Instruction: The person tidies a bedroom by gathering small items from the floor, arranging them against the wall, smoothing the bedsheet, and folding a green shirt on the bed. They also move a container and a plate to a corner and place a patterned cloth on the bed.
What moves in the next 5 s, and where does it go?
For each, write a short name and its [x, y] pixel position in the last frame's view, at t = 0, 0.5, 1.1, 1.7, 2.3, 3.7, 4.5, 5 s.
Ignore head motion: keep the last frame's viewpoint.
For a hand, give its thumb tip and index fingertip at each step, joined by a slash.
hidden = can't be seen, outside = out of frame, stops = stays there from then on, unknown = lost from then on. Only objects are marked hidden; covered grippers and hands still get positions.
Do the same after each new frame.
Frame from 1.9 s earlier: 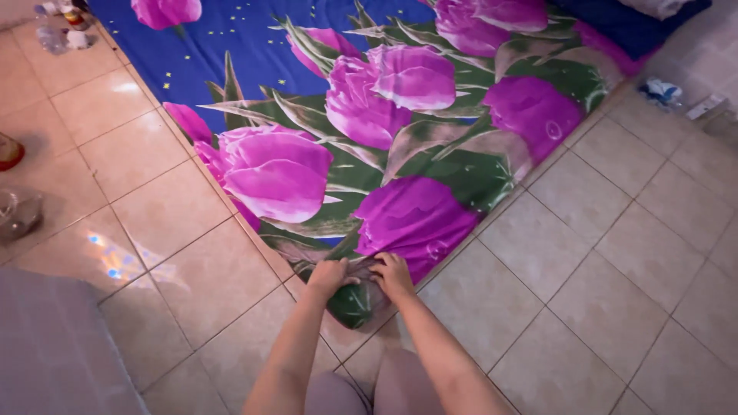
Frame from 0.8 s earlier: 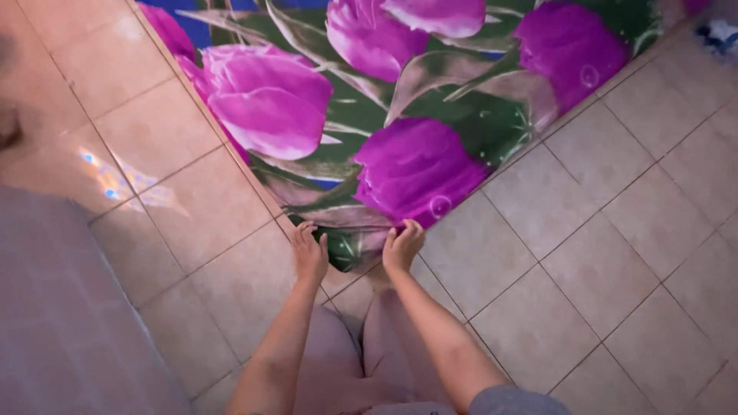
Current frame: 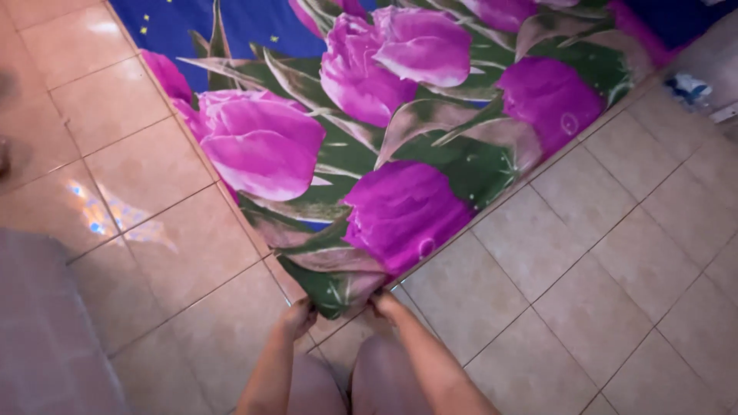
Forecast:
blue tulip-print bedsheet: [357, 92] [368, 13] outside stops
left hand: [315, 289]/[323, 293] [285, 276]/[298, 280] [278, 295]/[304, 266] [273, 223]/[276, 199] [166, 39]/outside outside outside outside
right hand: [363, 289]/[361, 295] [354, 287]/[357, 283] [401, 247]/[407, 214] [458, 182]/[466, 170] [425, 27]/[438, 6] outside outside outside

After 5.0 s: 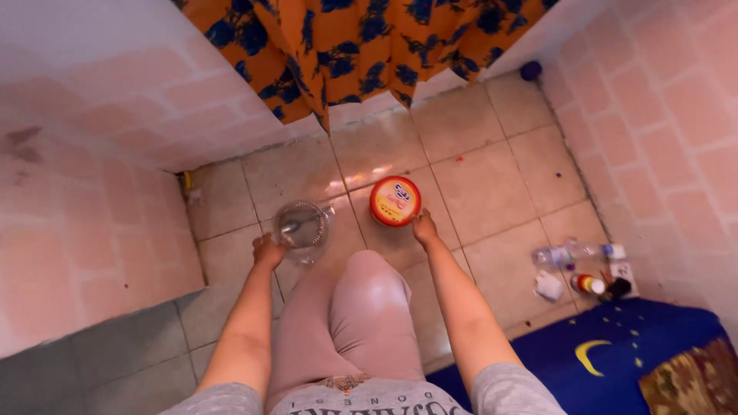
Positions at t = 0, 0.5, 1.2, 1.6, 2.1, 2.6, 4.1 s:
red round biscuit tin: [395, 202] [394, 208] [313, 148] [163, 169] [54, 178] [54, 178] hidden
clear glass plate: [301, 227] [303, 229] [270, 226] [174, 259] [100, 272] [115, 226] [212, 223]
left hand: [287, 237]/[273, 227] [290, 231]/[281, 239] [246, 230]/[245, 230] [138, 271]/[130, 269] [48, 291]/[42, 289] [69, 244]/[61, 233] [313, 215]/[306, 197]
right hand: [410, 210]/[424, 200] [413, 213]/[416, 207] [337, 150]/[338, 141] [188, 160]/[186, 150] [95, 167]/[93, 148] [139, 129]/[152, 127] [379, 203]/[384, 198]

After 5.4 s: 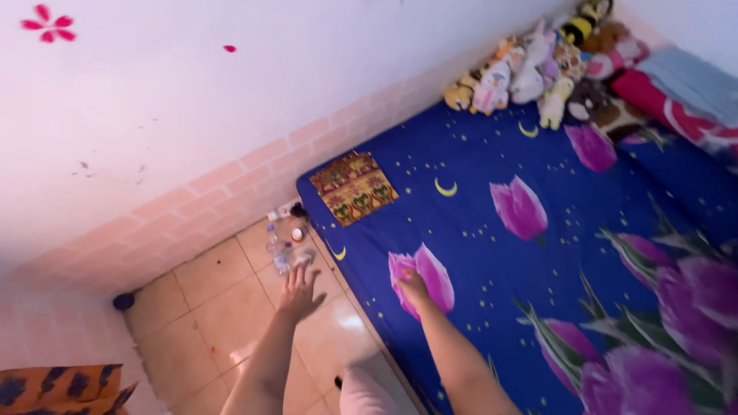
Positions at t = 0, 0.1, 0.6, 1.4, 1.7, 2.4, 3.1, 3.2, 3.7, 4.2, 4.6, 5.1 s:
brown and gold batik cloth: [354, 188] [354, 188] [354, 188] [354, 188] [354, 188] [423, 143] [428, 153] [432, 140] [432, 173] [436, 176] stops
left hand: [326, 295]/[318, 270] [321, 289]/[313, 263] [316, 249]/[314, 224] [354, 204]/[350, 186] [351, 202]/[352, 189] [416, 191]/[420, 195] [418, 191]/[421, 192] [414, 175]/[417, 175] [386, 194]/[385, 193] [386, 207]/[404, 203] [391, 202]/[404, 206] [383, 195]/[401, 200]
right hand: [394, 277]/[400, 265] [398, 274]/[404, 262] [405, 242]/[414, 233] [406, 229]/[415, 226] [408, 228]/[416, 225] [432, 196]/[441, 202] [446, 210]/[444, 213] [457, 218]/[455, 221] [422, 246]/[434, 250] [407, 247]/[420, 237] [410, 253]/[414, 240] [407, 253]/[416, 243]

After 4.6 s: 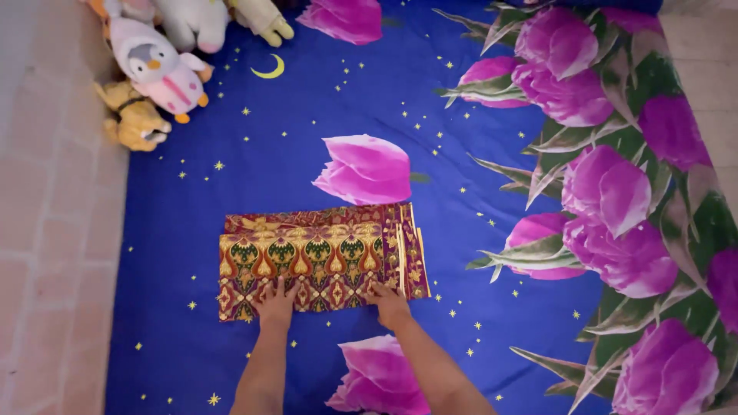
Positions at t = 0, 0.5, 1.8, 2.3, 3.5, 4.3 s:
brown and gold batik cloth: [323, 261] [328, 258] [319, 256] [275, 249] [572, 403] [273, 262]
left hand: [282, 299]/[297, 276] [265, 315]/[288, 282] [231, 273]/[190, 263] [170, 278]/[156, 279] [389, 280]/[381, 261] [247, 263]/[248, 252]
right hand: [382, 311]/[363, 292] [380, 315]/[368, 289] [378, 291]/[349, 255] [300, 286]/[268, 266] [609, 381]/outside [324, 285]/[294, 276]

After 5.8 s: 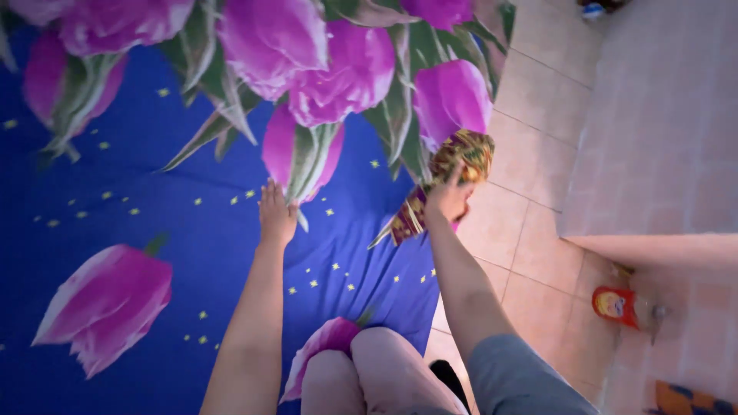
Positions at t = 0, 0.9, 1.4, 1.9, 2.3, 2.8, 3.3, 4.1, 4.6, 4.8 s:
brown and gold batik cloth: [447, 182] [152, 288] [262, 167] [479, 258] [398, 168] [310, 362] [275, 388] outside outside outside
left hand: [293, 203]/[276, 184] [112, 345]/[85, 356] [151, 291]/[122, 287] [248, 246]/[226, 232] [251, 321]/[222, 312] outside outside outside outside outside
right hand: [446, 185]/[464, 158] [157, 338]/[109, 344] [275, 181]/[256, 170] [494, 203]/[505, 218] [362, 198]/[368, 159] outside [281, 410]/[258, 407] outside outside outside

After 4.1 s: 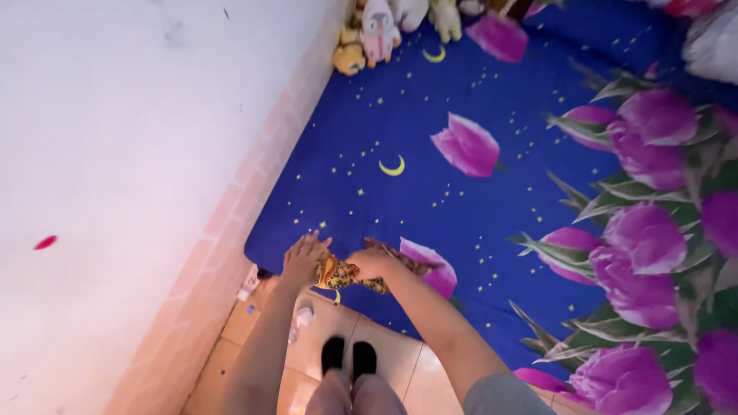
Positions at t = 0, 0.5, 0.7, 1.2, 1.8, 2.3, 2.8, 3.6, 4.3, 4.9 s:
brown and gold batik cloth: [360, 271] [363, 226] [365, 209] [402, 250] [369, 249] [341, 217] [346, 277] [290, 226] stops
left hand: [312, 270]/[328, 240] [329, 246]/[321, 229] [323, 216]/[313, 201] [315, 188]/[312, 168] [270, 200]/[330, 214] [288, 226]/[278, 199] [300, 295]/[292, 287] [297, 309]/[289, 294] [292, 358]/[272, 337] [298, 332]/[282, 317]
right hand: [357, 281]/[346, 264] [364, 238]/[359, 224] [381, 231]/[383, 199] [390, 231]/[415, 217] [414, 210]/[417, 207] [393, 222]/[381, 203] [384, 239]/[377, 236] [352, 213]/[350, 199] [351, 278]/[345, 265] [326, 279]/[319, 267]

